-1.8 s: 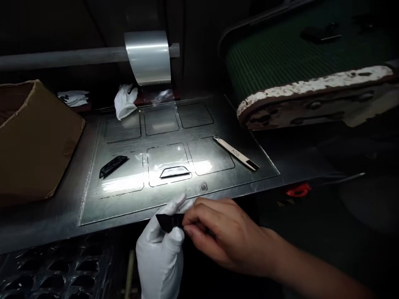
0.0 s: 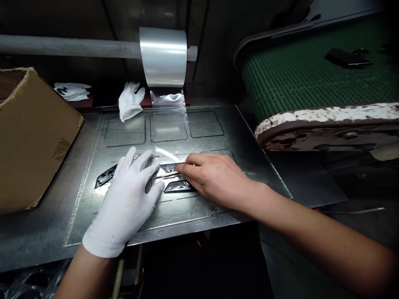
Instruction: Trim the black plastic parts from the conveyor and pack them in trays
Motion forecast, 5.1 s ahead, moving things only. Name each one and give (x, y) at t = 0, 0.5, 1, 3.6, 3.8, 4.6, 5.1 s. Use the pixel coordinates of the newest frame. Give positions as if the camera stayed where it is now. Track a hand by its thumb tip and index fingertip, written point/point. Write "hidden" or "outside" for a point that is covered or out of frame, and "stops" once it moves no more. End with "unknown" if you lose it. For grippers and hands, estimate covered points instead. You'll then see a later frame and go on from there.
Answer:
beige utility knife: (178, 174) (241, 165) (245, 168) stops
black plastic part: (167, 168) (167, 168) (167, 168) (187, 159) (183, 164) (170, 178) (170, 178)
black plastic part: (179, 187) (182, 187) (152, 253) hidden hidden hidden hidden
black plastic part: (347, 58) (347, 58) (347, 58) (347, 58) (347, 58) (280, 137) (223, 251)
left hand: (163, 181)/(162, 169) (175, 189)/(178, 182) (166, 247)/(174, 254) (181, 161)/(189, 155) (169, 159)/(181, 153) unknown
right hand: (187, 173)/(180, 170) (256, 173)/(245, 161) (255, 215)/(241, 203) unknown

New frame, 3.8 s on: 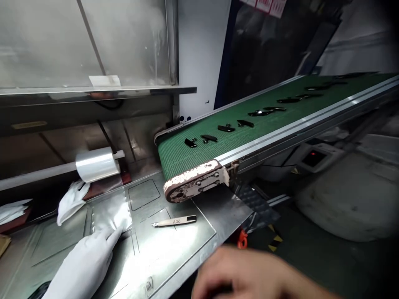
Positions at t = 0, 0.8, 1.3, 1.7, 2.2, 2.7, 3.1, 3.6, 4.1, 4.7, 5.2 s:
beige utility knife: (175, 221) (175, 221) (175, 221) (175, 221) (175, 221) (175, 221) (175, 221) (175, 221) (165, 221) outside outside
black plastic part: (116, 246) (102, 271) stops
black plastic part: (191, 143) (151, 206) outside outside outside outside outside hidden outside outside outside
right hand: (199, 279)/(187, 273) (153, 200)/(158, 198) outside outside outside outside outside unknown

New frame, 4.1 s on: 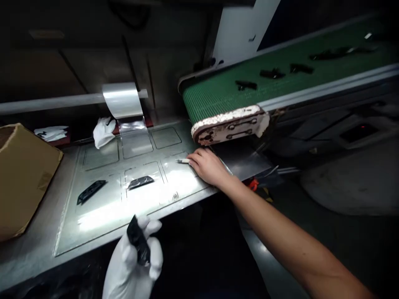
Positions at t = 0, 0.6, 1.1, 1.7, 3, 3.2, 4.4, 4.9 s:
beige utility knife: (190, 161) (184, 219) (185, 227) (178, 242) (175, 228) (174, 231) (175, 215) (179, 211)
black plastic part: (138, 241) (177, 225) (178, 231) (169, 227) (168, 229) (168, 231) (171, 230) (174, 231)
left hand: (128, 244)/(144, 223) (164, 227)/(183, 206) (167, 229)/(186, 209) (161, 227)/(177, 210) (157, 226)/(181, 205) (157, 226)/(183, 206) (172, 228)/(178, 218) (171, 223)/(184, 220)
right hand: (193, 161)/(190, 158) (191, 221)/(177, 216) (194, 227)/(180, 223) (188, 242)/(174, 237) (185, 229)/(173, 221) (183, 231)/(172, 222) (190, 212)/(181, 211) (193, 208)/(195, 212)

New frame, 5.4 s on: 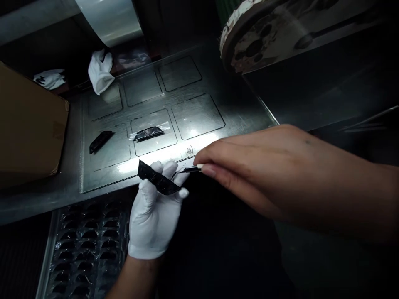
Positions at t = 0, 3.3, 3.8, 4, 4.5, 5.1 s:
beige utility knife: (196, 168) (245, 108) stops
red air blow gun: hidden hidden (334, 234) outside (311, 141) (311, 141)
black plastic part: (159, 179) hidden hidden hidden (155, 182) (139, 124)

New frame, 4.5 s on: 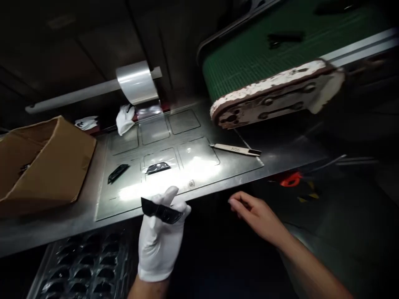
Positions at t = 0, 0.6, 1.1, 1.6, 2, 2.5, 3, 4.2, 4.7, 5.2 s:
beige utility knife: (236, 149) (236, 149) (230, 149) (224, 148) (153, 161) (226, 147) (224, 150) hidden hidden (235, 151)
black plastic part: (158, 168) (158, 168) (158, 168) (158, 168) (156, 168) (156, 167) (148, 186) outside hidden hidden
black plastic part: (162, 212) (150, 162) (155, 154) (155, 154) (155, 154) (155, 154) (155, 154) (155, 154) (155, 154) (160, 153)
left hand: (156, 213)/(157, 200) (134, 195)/(130, 182) (132, 184)/(130, 179) (119, 184)/(117, 173) (143, 166)/(144, 159) (147, 165)/(150, 159) (150, 185)/(158, 185) outside outside (162, 157)/(167, 152)
right hand: (231, 199)/(230, 203) (159, 167)/(162, 168) (175, 153)/(175, 151) (223, 151)/(219, 147) (156, 156)/(159, 158) (234, 148)/(228, 144) (238, 149)/(232, 142) (156, 267)/(161, 267) unknown

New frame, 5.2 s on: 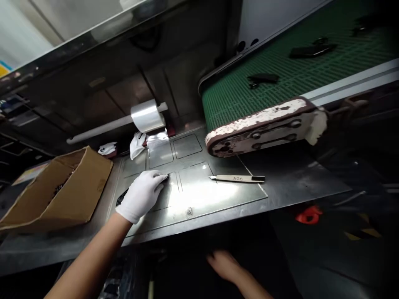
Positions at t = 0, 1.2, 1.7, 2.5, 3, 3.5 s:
black plastic part: (165, 177) hidden hidden (161, 207) stops
black plastic part: (263, 80) (263, 80) (233, 141) (175, 258) (189, 255) (190, 270)
right hand: (206, 256)/(208, 256) (270, 212)/(256, 205) (242, 95)/(250, 83) (195, 268)/(182, 266) (203, 260)/(200, 258) (204, 270)/(193, 260)

